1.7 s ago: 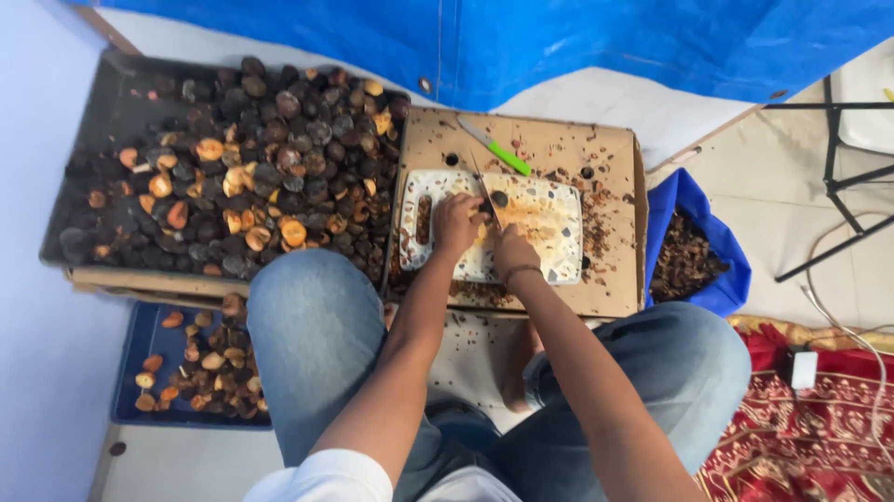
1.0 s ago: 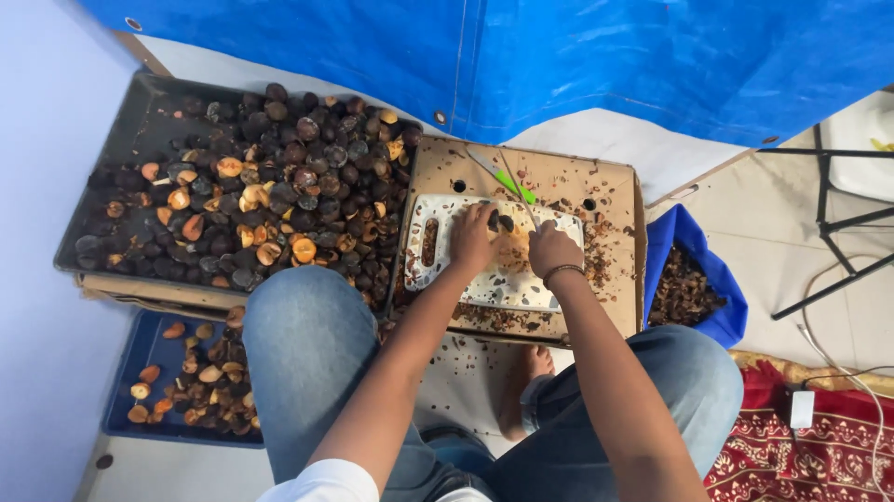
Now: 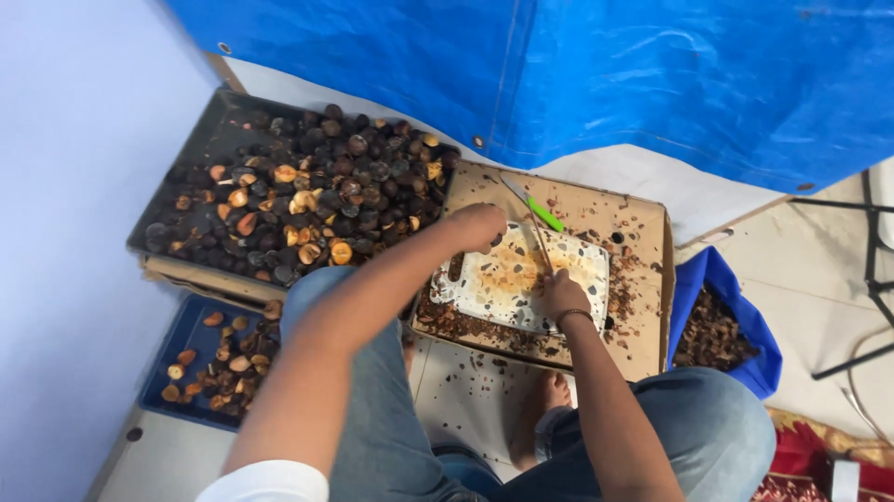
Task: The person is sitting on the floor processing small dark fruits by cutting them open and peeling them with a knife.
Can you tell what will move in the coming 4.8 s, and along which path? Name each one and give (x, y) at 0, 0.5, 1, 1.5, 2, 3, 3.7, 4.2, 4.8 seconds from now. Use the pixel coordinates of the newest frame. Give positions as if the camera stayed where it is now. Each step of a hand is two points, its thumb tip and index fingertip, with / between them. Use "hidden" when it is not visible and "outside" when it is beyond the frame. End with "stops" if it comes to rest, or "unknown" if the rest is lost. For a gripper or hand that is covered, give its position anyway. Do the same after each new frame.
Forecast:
large kitchen knife: (542, 248) (538, 248) (535, 244) (532, 247) (524, 244) (531, 246) (538, 241) (526, 244) (526, 244)
small dark fruit: (494, 234) (245, 241) (223, 381) hidden hidden hidden hidden hidden hidden
small yellow-fleshed fruit: hidden hidden hidden hidden (287, 229) (398, 169) (498, 250) (510, 259) (512, 257)
left hand: (484, 247)/(493, 237) (260, 247)/(242, 228) (233, 366)/(219, 369) (221, 332)/(193, 336) (299, 234)/(285, 219) (396, 182)/(402, 154) (510, 261)/(505, 248) (513, 265)/(507, 255) (514, 260)/(513, 251)
right hand: (545, 277)/(554, 286) (541, 276)/(551, 284) (539, 273)/(550, 282) (535, 276)/(547, 284) (536, 275)/(546, 286) (537, 275)/(548, 284) (544, 271)/(549, 281) (526, 275)/(533, 287) (529, 275)/(540, 256)

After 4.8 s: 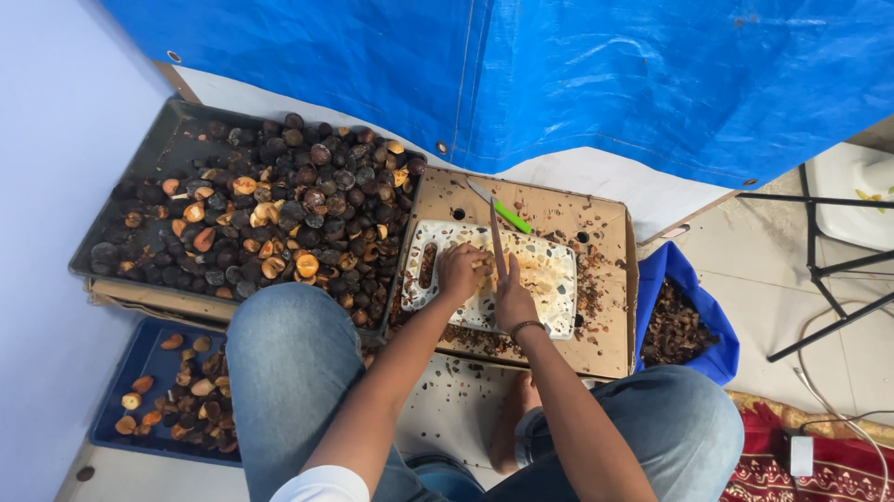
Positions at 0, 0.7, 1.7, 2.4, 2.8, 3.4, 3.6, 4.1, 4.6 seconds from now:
large kitchen knife: (499, 248) (493, 254) (493, 258) (503, 229) (514, 245) (515, 242) stops
small yellow-fleshed fruit: (486, 262) (485, 263) (485, 265) (496, 257) (485, 265) (179, 236) (138, 394) hidden hidden
left hand: (487, 264)/(486, 256) (485, 266)/(483, 261) (485, 265)/(482, 262) (498, 274)/(499, 245) (490, 273)/(483, 268) (185, 235)/(173, 227) (142, 375)/(126, 381) (188, 341)/(161, 350) (353, 194)/(359, 186)
right hand: (503, 280)/(513, 259) (497, 283)/(501, 294) (496, 288)/(502, 288) (506, 260)/(514, 270) (516, 275)/(526, 285) stops

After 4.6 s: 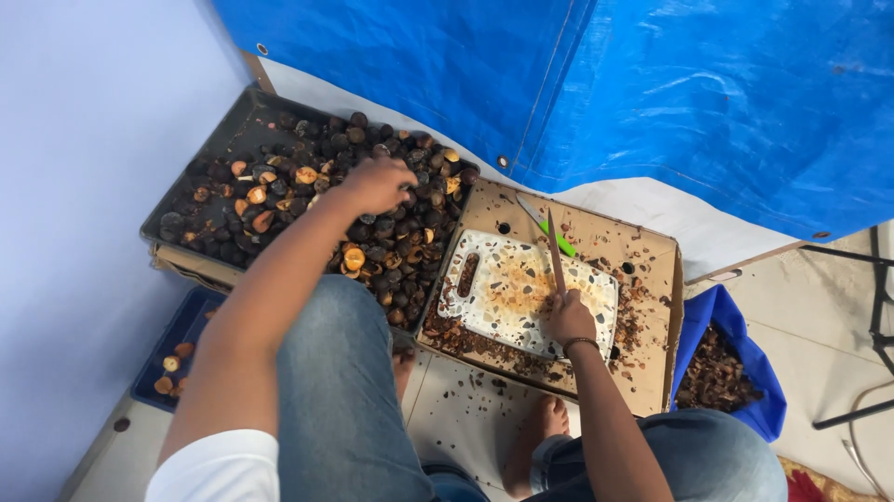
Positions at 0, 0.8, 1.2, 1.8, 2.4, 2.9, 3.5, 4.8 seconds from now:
small dark fruit: hidden (419, 172) (472, 213) (531, 274) stops
left hand: (406, 196)/(412, 189) (410, 205)/(415, 190) (466, 228)/(479, 211) (527, 289)/(537, 270) (529, 283)/(532, 266) stops

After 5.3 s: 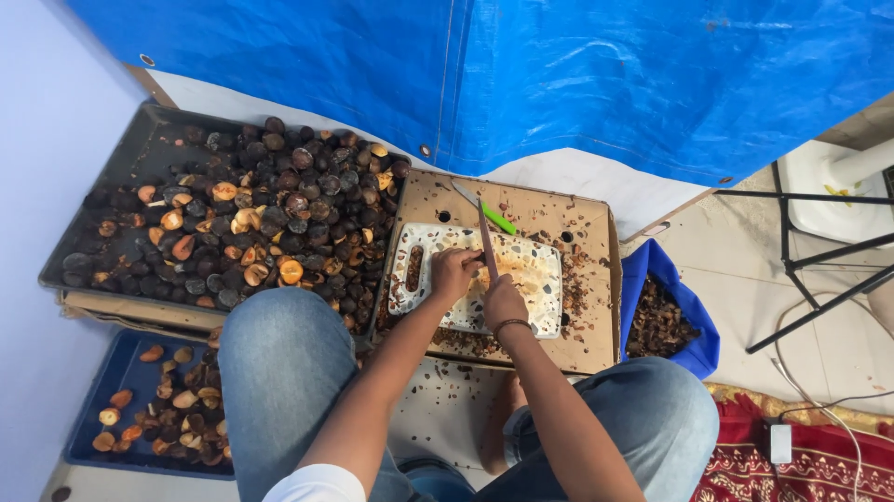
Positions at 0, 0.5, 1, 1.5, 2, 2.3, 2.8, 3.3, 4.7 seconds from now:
large kitchen knife: (487, 248) (484, 252) (483, 249) (484, 248) (507, 246) (496, 253) (486, 257) (500, 254) (498, 253)
small dark fruit: (479, 259) (477, 259) (480, 257) (482, 257) (481, 258) (486, 254) (480, 257) (453, 219) (179, 419)
left hand: (480, 262)/(479, 252) (478, 266)/(476, 255) (479, 263)/(476, 253) (483, 262)/(480, 250) (484, 266)/(478, 249) (487, 264)/(490, 239) (484, 265)/(477, 249) (457, 235)/(459, 223) (189, 409)/(176, 413)
right hand: (492, 283)/(498, 293) (490, 286)/(494, 292) (490, 282)/(495, 288) (486, 280)/(495, 289) (506, 280)/(513, 285) (496, 285)/(504, 291) (493, 294)/(498, 293) (502, 291)/(516, 284) (503, 292)/(516, 279)

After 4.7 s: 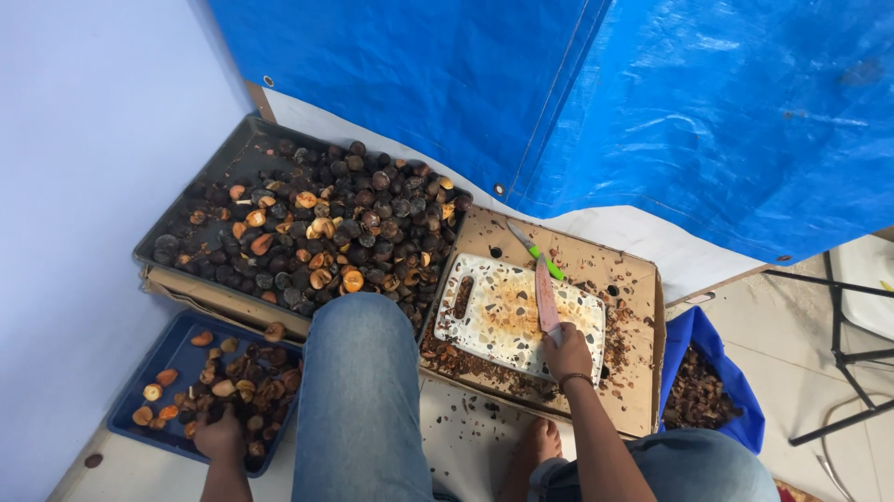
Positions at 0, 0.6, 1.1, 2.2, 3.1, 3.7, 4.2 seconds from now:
small dark fruit: hidden hidden hidden (448, 213) (516, 290) (523, 304) (526, 313)
left hand: (228, 403)/(215, 405) (275, 234)/(240, 223) (413, 207)/(421, 192) (441, 222)/(446, 201) (511, 301)/(523, 284) (526, 314)/(525, 298) (533, 321)/(535, 303)

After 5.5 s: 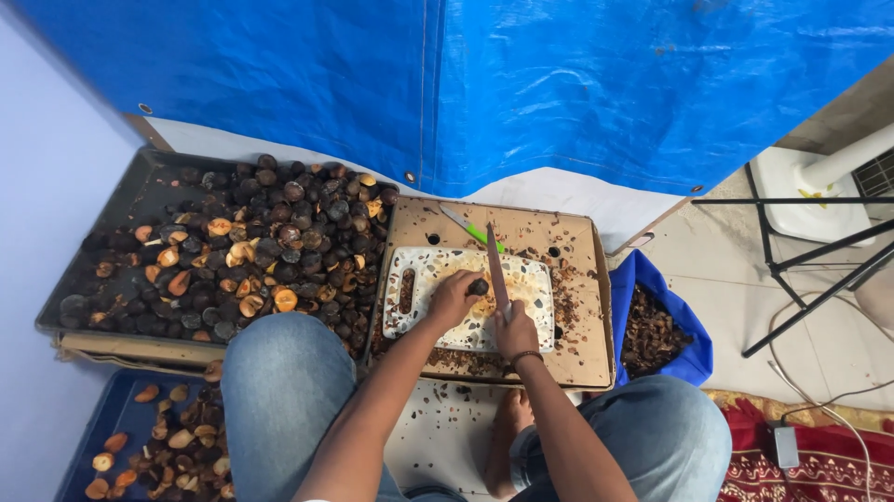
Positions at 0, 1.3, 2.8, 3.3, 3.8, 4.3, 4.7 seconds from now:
large kitchen knife: (499, 278) (490, 274) (486, 272) (473, 268) stops
small dark fruit: (478, 287) (476, 282) (473, 277) (461, 274) stops
left hand: (478, 298)/(483, 276) (482, 291)/(478, 275) (479, 287)/(475, 267) (470, 281)/(463, 265) stops
right hand: (498, 313)/(509, 313) (493, 313)/(500, 314) (489, 309)/(496, 317) stops

